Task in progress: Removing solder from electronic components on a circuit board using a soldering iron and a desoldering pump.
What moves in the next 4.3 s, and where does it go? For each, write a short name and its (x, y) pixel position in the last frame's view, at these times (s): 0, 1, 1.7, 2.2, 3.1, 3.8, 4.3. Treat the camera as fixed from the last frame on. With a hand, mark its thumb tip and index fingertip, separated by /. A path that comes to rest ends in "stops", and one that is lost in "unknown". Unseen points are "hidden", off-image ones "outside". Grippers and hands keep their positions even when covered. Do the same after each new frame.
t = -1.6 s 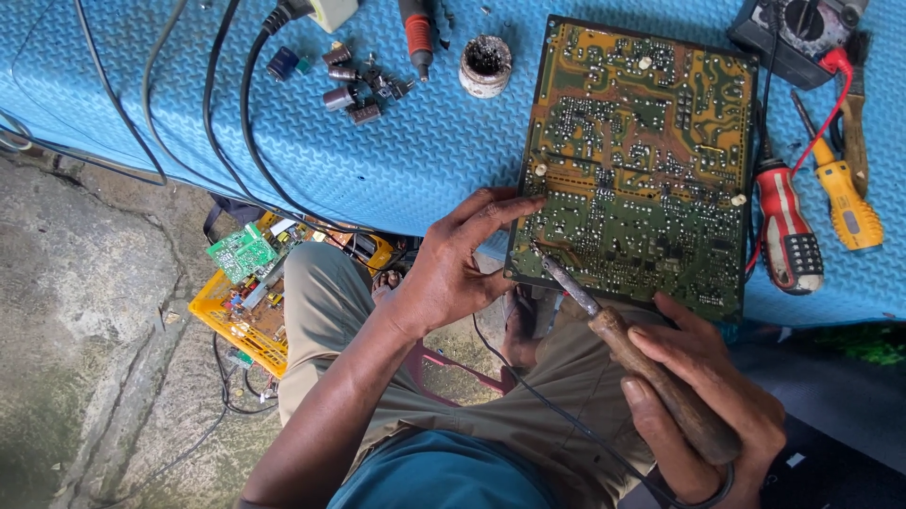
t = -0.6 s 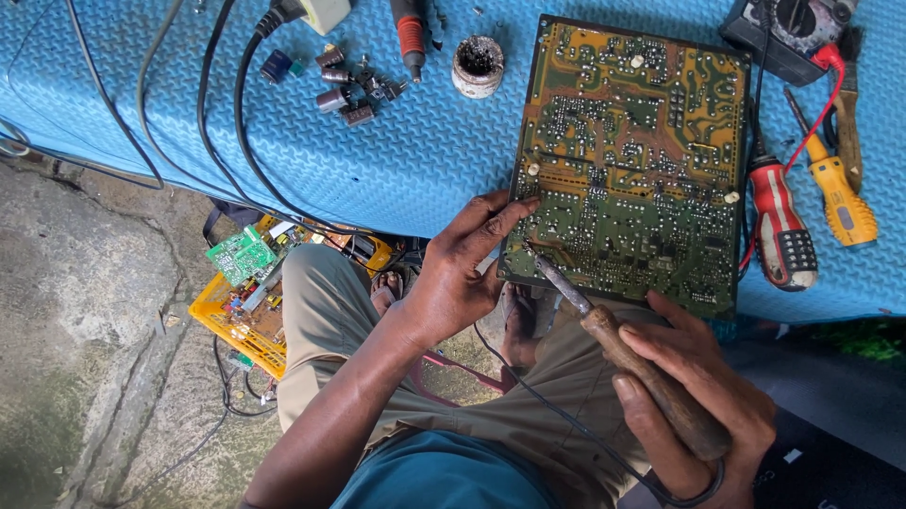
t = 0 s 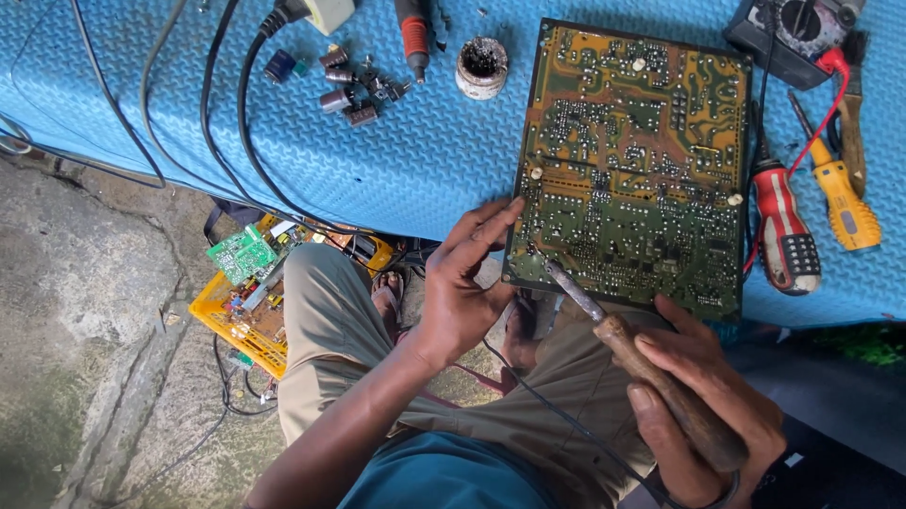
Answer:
wooden-handled soldering iron: (634, 353) (618, 350) (655, 343) (664, 337) (676, 346) (740, 309) (749, 308)
dark blue cylindrical capacitor: hidden hidden (488, 262) (454, 271) (334, 82) (362, 80) (362, 80)
left hand: (530, 266)/(515, 207) (508, 256)/(517, 228) (472, 268)/(482, 247) (439, 290)/(440, 268) (360, 87)/(353, 68) (343, 117)/(322, 99) (475, 283)/(479, 269)
right hand: (644, 384)/(644, 333) (615, 382)/(618, 340) (659, 390)/(676, 349) (667, 373)/(686, 340) (670, 382)/(695, 353) (668, 317)/(707, 334) (683, 324)/(725, 325)

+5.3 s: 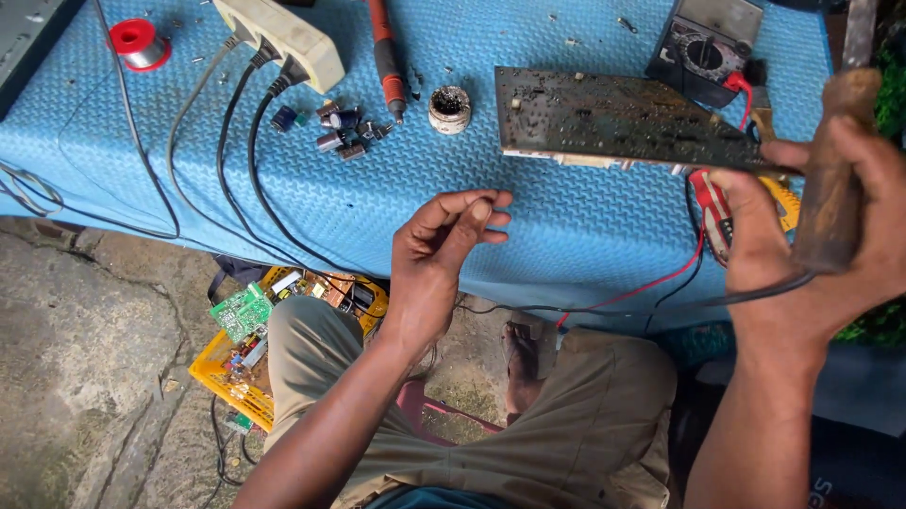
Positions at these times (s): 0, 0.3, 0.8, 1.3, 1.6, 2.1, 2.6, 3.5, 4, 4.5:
wooden-handled soldering iron: (847, 113) (855, 103) (867, 116) (811, 168) (736, 238) (713, 252) (708, 241) (807, 301) (670, 311) (641, 288)
large green and brown circuit board: (623, 119) (629, 114) (629, 110) (613, 144) (592, 176) (584, 176) (581, 171) stops
red and black desoldering pump: (384, 47) (384, 47) (384, 47) (384, 47) (384, 47) (384, 47) (384, 47) (384, 47) (389, 86) (380, 87)
left hand: (484, 211)/(498, 202) (473, 188)/(491, 154) (494, 177)/(507, 132) (470, 196)/(499, 174) (482, 256)/(490, 216) (487, 277)/(486, 236) (490, 278)/(487, 237) (391, 144)/(393, 116) (410, 48)/(384, 27) unknown
right hand: (731, 163)/(836, 131) (742, 139)/(849, 98) (744, 123)/(865, 76) (703, 201)/(811, 176) (651, 273)/(729, 255) (640, 283)/(708, 269) (640, 283)/(702, 264) (801, 306)/(792, 303) (684, 358)/(697, 303) (656, 314)/(669, 280)

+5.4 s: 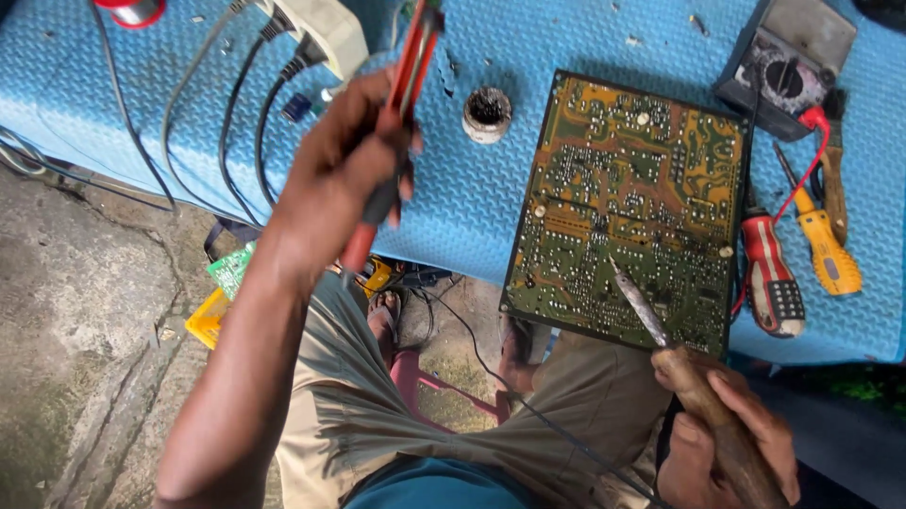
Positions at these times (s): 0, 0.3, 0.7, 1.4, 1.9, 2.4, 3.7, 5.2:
wooden-handled soldering iron: (689, 382) (654, 384) (643, 376) (620, 367) (624, 377) stops
red and black desoldering pump: (392, 141) (448, 309) (474, 317) (469, 308) (469, 308) (419, 293) (466, 243) (477, 240)
left hand: (401, 136)/(419, 72) (482, 327)/(475, 281) (510, 339)/(496, 292) (509, 330)/(487, 275) (507, 330)/(490, 287) (411, 297)/(460, 283) (530, 288)/(496, 176) (529, 275)/(485, 166)
right hand: (686, 411)/(718, 369) (654, 405)/(671, 371) (644, 396)/(660, 367) (619, 390)/(622, 359) (624, 401)/(629, 365) (618, 408)/(629, 369) (625, 407)/(634, 367) (623, 409)/(633, 363)

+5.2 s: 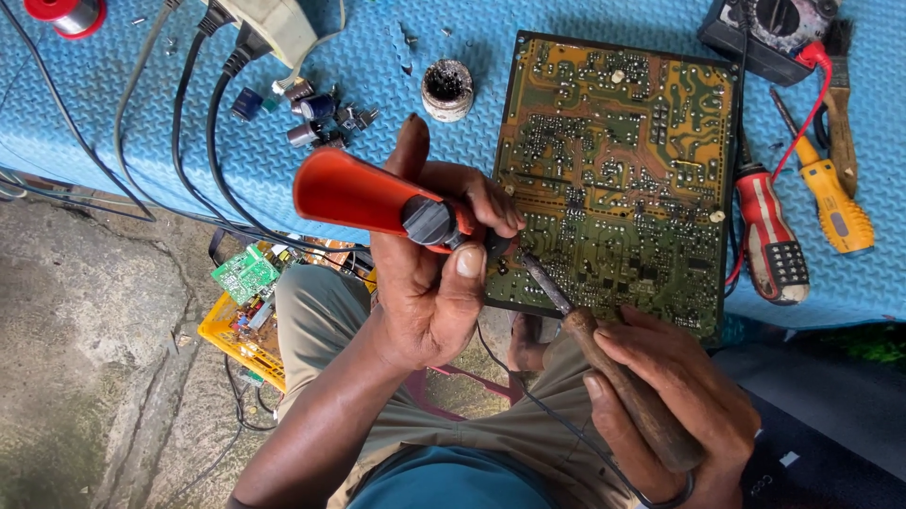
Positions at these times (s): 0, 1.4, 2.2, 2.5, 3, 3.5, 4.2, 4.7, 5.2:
red and black desoldering pump: (422, 216) (383, 288) (420, 295) (387, 289) (350, 334) (349, 255) (372, 207) (342, 344) (337, 353)
left hand: (470, 250)/(411, 133) (433, 316)/(416, 269) (479, 311)/(470, 302) (423, 316)/(426, 297) (347, 348)/(392, 356) (425, 280)/(371, 182) (434, 256)/(370, 124) (384, 381)/(391, 318) (329, 370)/(391, 395)

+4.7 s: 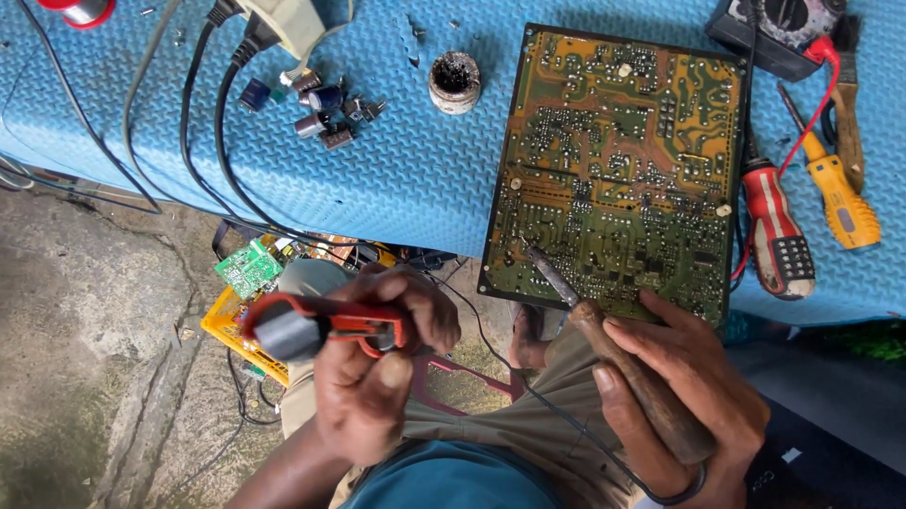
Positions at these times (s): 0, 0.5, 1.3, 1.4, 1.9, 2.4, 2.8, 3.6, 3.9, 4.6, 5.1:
wooden-handled soldering iron: (610, 339) (605, 337) (608, 339) (607, 338) (607, 336) (659, 371) (615, 347) (604, 324) (606, 321) (609, 316) (601, 328)
red and black desoldering pump: (354, 325) (350, 333) (437, 207) (446, 198) (466, 182) (553, 191) (265, 244) (437, 273) stops
left hand: (395, 362)/(402, 300) (343, 347)/(402, 377) (498, 248)/(466, 119) (505, 242)/(477, 120) (516, 234)/(501, 121) (545, 246)/(562, 160) (323, 265)/(292, 195) (480, 300)/(468, 267) (481, 297)/(472, 272) stops
right hand: (607, 367)/(613, 325) (602, 366)/(610, 322) (607, 370)/(613, 325) (607, 369)/(613, 323) (607, 368)/(610, 323) (658, 401)/(670, 363) (617, 380)/(629, 331) (605, 351)/(614, 309) (603, 351)/(610, 312) (605, 349)/(610, 306) (600, 356)/(608, 313)

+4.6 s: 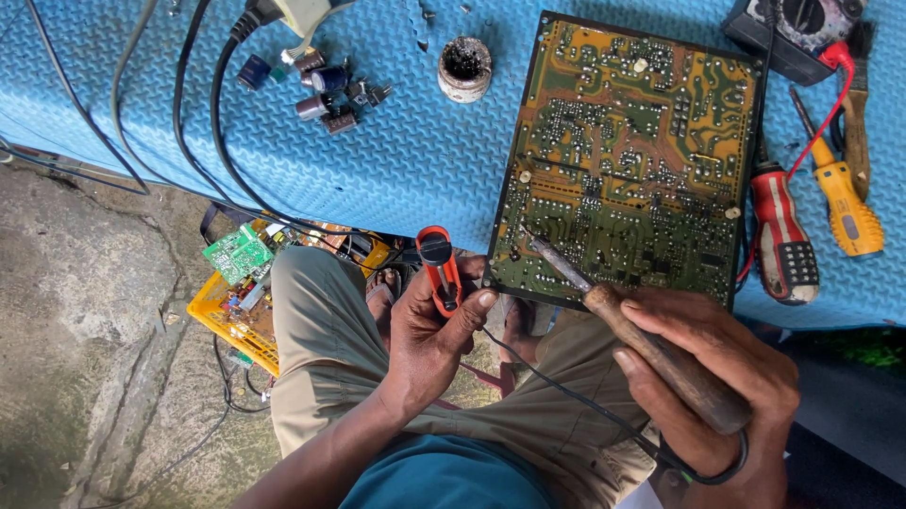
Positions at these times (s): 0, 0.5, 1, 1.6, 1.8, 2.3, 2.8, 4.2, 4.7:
wooden-handled soldering iron: (626, 321) (618, 333) (626, 321) (632, 320) (633, 319) (634, 321) (634, 322) (630, 337) (678, 341)
red and black desoldering pump: (442, 274) (443, 274) (442, 272) (405, 291) (402, 303) (361, 248) (450, 210) (397, 251) (418, 260)
left hand: (485, 296)/(480, 273) (487, 297)/(481, 269) (485, 296)/(480, 267) (390, 317)/(444, 328) (398, 317)/(439, 343) (425, 286)/(420, 219) (508, 249)/(493, 128) (437, 281)/(430, 240) (461, 287)/(454, 249)
right hand: (620, 354)/(627, 310) (615, 362)/(626, 318) (623, 351)/(633, 308) (630, 347)/(642, 300) (630, 348)/(640, 303) (636, 352)/(644, 302) (636, 341)/(632, 310) (629, 361)/(642, 317) (674, 364)/(693, 325)

